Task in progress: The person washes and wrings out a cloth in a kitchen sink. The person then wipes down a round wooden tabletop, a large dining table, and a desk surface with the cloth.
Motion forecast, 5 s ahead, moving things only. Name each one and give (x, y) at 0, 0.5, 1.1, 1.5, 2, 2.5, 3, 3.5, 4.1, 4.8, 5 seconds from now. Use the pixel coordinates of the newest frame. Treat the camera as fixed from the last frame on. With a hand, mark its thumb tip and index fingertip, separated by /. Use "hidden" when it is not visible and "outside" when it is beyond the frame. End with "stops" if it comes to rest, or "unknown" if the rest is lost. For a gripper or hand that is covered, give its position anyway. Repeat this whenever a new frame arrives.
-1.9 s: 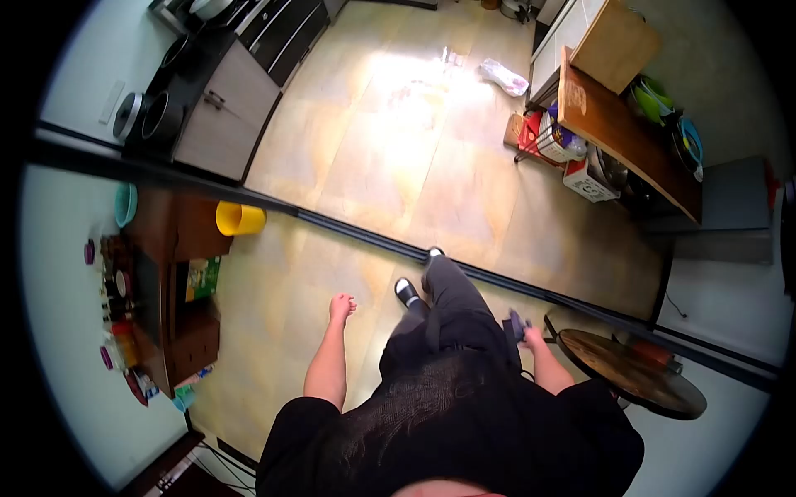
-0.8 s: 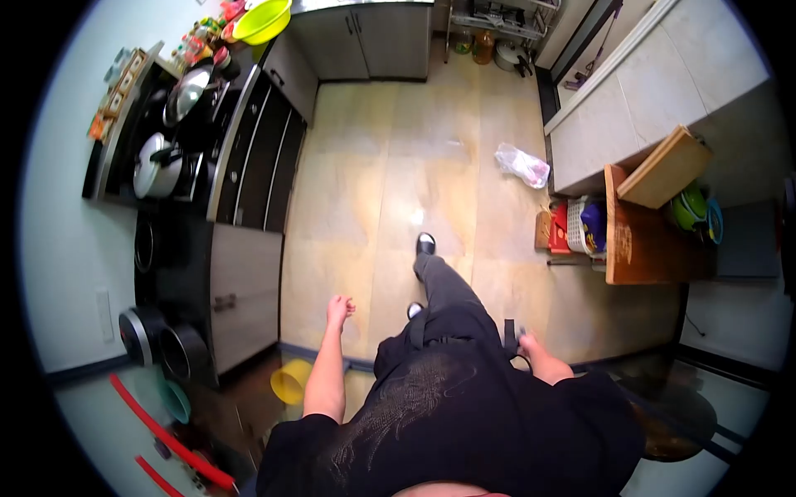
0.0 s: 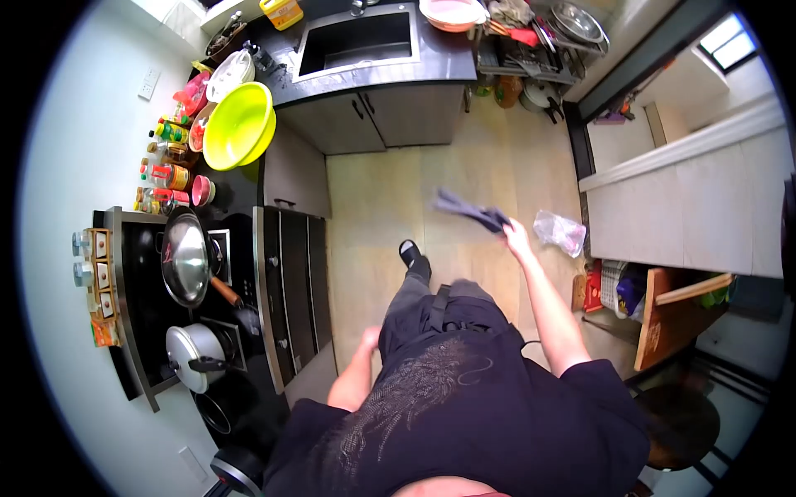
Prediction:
dark gray cloth: (475, 212) (484, 197) (323, 22) (301, 25) (325, 18) (322, 9) (320, 7) (327, 12) (330, 15) stops
left hand: (383, 327)/(386, 333) (341, 131)/(345, 133) (323, 17)/(333, 15) (314, 18)/(315, 22) (328, 18)/(327, 24) (320, 7)/(324, 7) (319, 3)/(323, 2) (325, 11)/(329, 10) (330, 5)/(331, 8) (317, 19)/(328, 20) (316, 14)/(322, 13)
right hand: (503, 224)/(498, 220) (491, 186)/(491, 186) (337, 20)/(335, 24) outside outside (365, 0)/(363, 3) outside/(363, 2) outside/(368, 7) (338, 6)/(332, 14) (335, 7)/(328, 10) (341, 11)/(336, 14)

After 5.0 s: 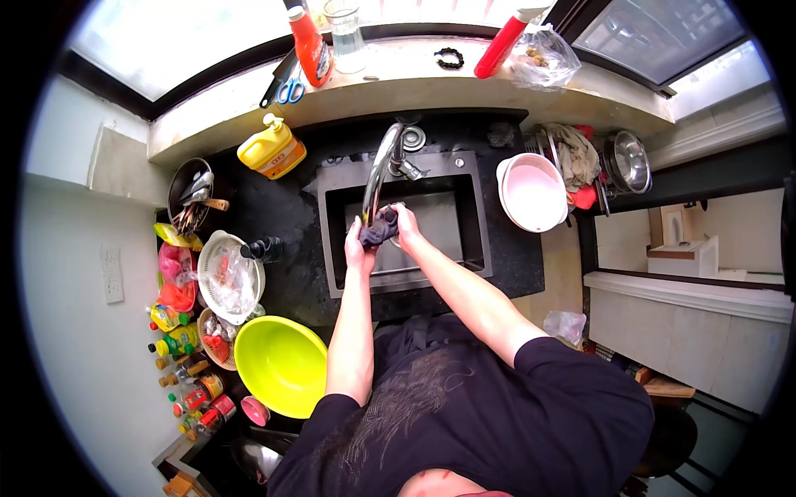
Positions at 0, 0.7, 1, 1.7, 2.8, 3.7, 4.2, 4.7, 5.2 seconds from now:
dark gray cloth: (379, 227) (368, 230) (384, 225) (390, 224) (399, 236) (398, 227) (397, 221) (394, 225) (390, 228)
left hand: (355, 219)/(365, 218) (365, 217)/(362, 214) (378, 215)/(382, 215) (379, 210)/(378, 205) (389, 219)/(396, 228) (384, 208)/(389, 210) (384, 205)/(385, 206) (381, 211)/(387, 207) (377, 210)/(386, 211)
right hand: (392, 204)/(383, 208) (373, 222)/(370, 229) (384, 205)/(382, 216) (387, 193)/(387, 205) (389, 205)/(391, 216) (394, 196)/(395, 207) (392, 186)/(396, 196) (386, 187)/(389, 199) (387, 193)/(390, 205)

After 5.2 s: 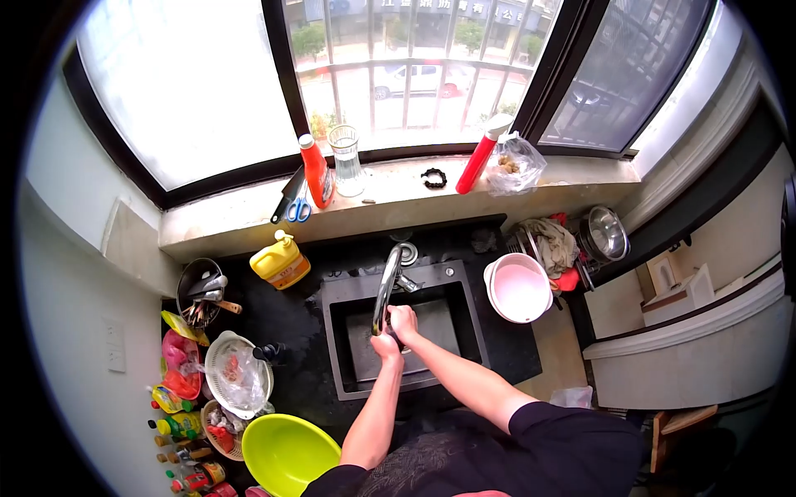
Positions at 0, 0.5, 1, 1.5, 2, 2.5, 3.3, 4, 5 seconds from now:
dark gray cloth: (393, 335) (391, 337) (385, 338) (382, 336) (383, 338) (383, 342) (398, 338) (397, 337) (378, 341)
left hand: (381, 320)/(388, 321) (382, 325)/(389, 328) (376, 316)/(382, 321) (371, 314)/(381, 319) (372, 313)/(380, 322) (376, 322)/(380, 328) (387, 326)/(396, 332) (395, 324)/(385, 320) (374, 347)/(363, 334)
right hand: (389, 305)/(392, 315) (384, 312)/(385, 320) (382, 311)/(384, 320) (382, 316)/(383, 325) (383, 322)/(385, 330) (382, 329)/(383, 336) (393, 307)/(395, 317) (396, 329)/(393, 331) (384, 314)/(376, 321)

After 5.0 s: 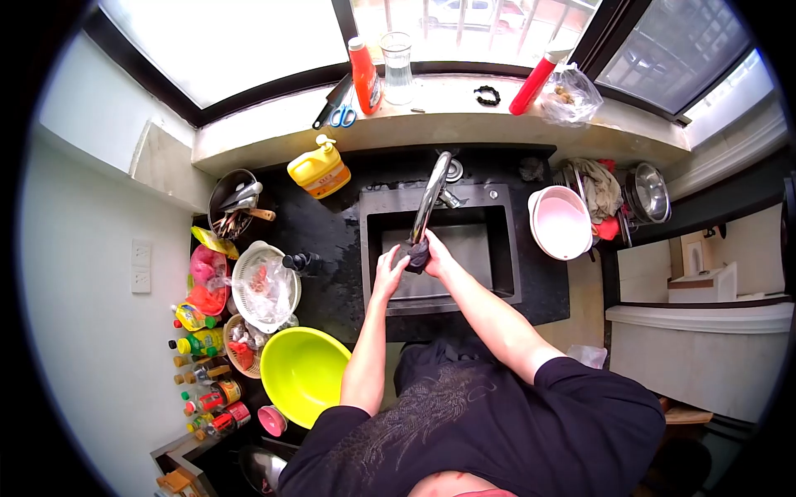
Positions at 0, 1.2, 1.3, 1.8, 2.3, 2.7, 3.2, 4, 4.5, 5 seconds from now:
dark gray cloth: (414, 255) (424, 253) (423, 256) (421, 260) (404, 263) (428, 266) (432, 260) (432, 263) (424, 262) (408, 261)
left hand: (409, 260)/(400, 246) (413, 259)/(409, 253) (402, 254)/(407, 253) (407, 239)/(415, 247) (391, 240)/(398, 254) (409, 238)/(419, 252) (413, 233)/(426, 243) (417, 238)/(427, 247) (409, 234)/(418, 247) (398, 228)/(402, 241)
right hand: (424, 227)/(415, 234) (433, 230)/(427, 235) (432, 229)/(428, 237) (427, 234)/(415, 239) (402, 252)/(405, 258) (422, 240)/(419, 247) (430, 225)/(429, 236) (426, 225)/(426, 236) (417, 229)/(418, 239) (408, 247)/(412, 256)

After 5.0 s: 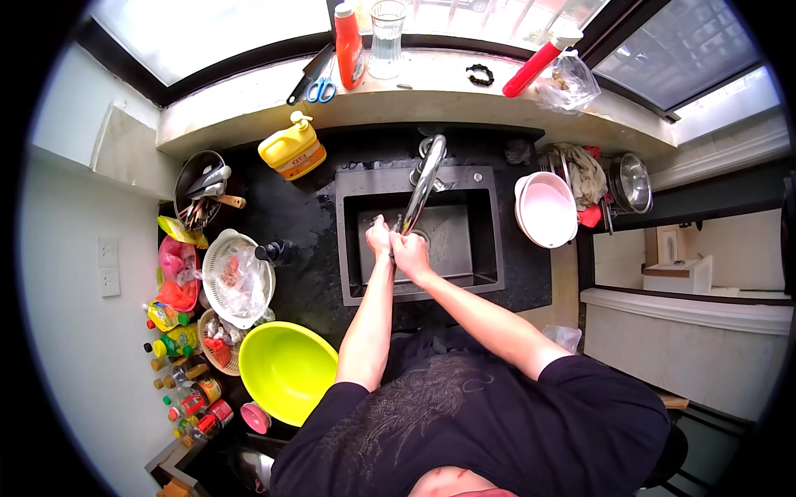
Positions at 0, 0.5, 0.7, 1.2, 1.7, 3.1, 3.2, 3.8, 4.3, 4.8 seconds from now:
dark gray cloth: (392, 250) (411, 255) (394, 251) (416, 255) (381, 277) (444, 256) (445, 259) (441, 266) (442, 272) (442, 260)
left hand: (379, 214)/(384, 227) (392, 228)/(403, 232) (379, 220)/(389, 235) (397, 232)/(403, 242) (363, 263)/(370, 265) (447, 271)/(441, 251) (448, 272)/(440, 253) (442, 265)/(431, 240) (446, 266)/(437, 234) (430, 264)/(416, 252)
right hand: (393, 236)/(396, 245) (406, 219)/(407, 231) (397, 236)/(398, 246) (411, 220)/(413, 229) (442, 191)/(448, 195) (451, 232)/(436, 237) (452, 234)/(442, 241) (437, 245)/(427, 247) (429, 256)/(424, 258) (437, 233)/(435, 245)

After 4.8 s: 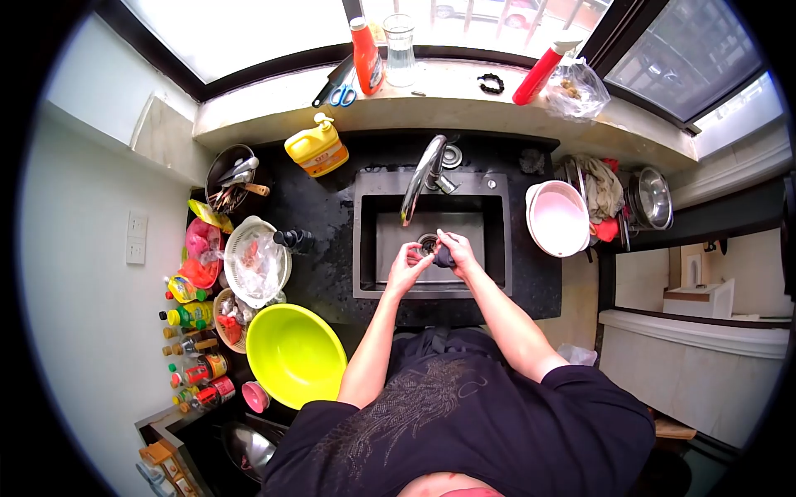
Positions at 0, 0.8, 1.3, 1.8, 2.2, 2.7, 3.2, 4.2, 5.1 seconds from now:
dark gray cloth: (444, 256) (439, 250) (426, 269) (434, 267) (438, 261) (442, 262) (444, 256) (444, 254) (442, 246)
left hand: (432, 259)/(420, 246) (432, 262)/(428, 255) (438, 274)/(436, 271) (442, 273)/(432, 277) (442, 273)/(446, 279) (453, 271)/(451, 262) (446, 258)/(441, 258) (444, 268)/(454, 272) (452, 255)/(443, 254)
right hand: (440, 229)/(438, 241) (437, 224)/(438, 238) (415, 243)/(420, 261) (421, 252)/(411, 244) (427, 247)/(424, 251) (423, 229)/(431, 229) (450, 230)/(452, 227) (421, 224)/(409, 204) (454, 228)/(451, 227)

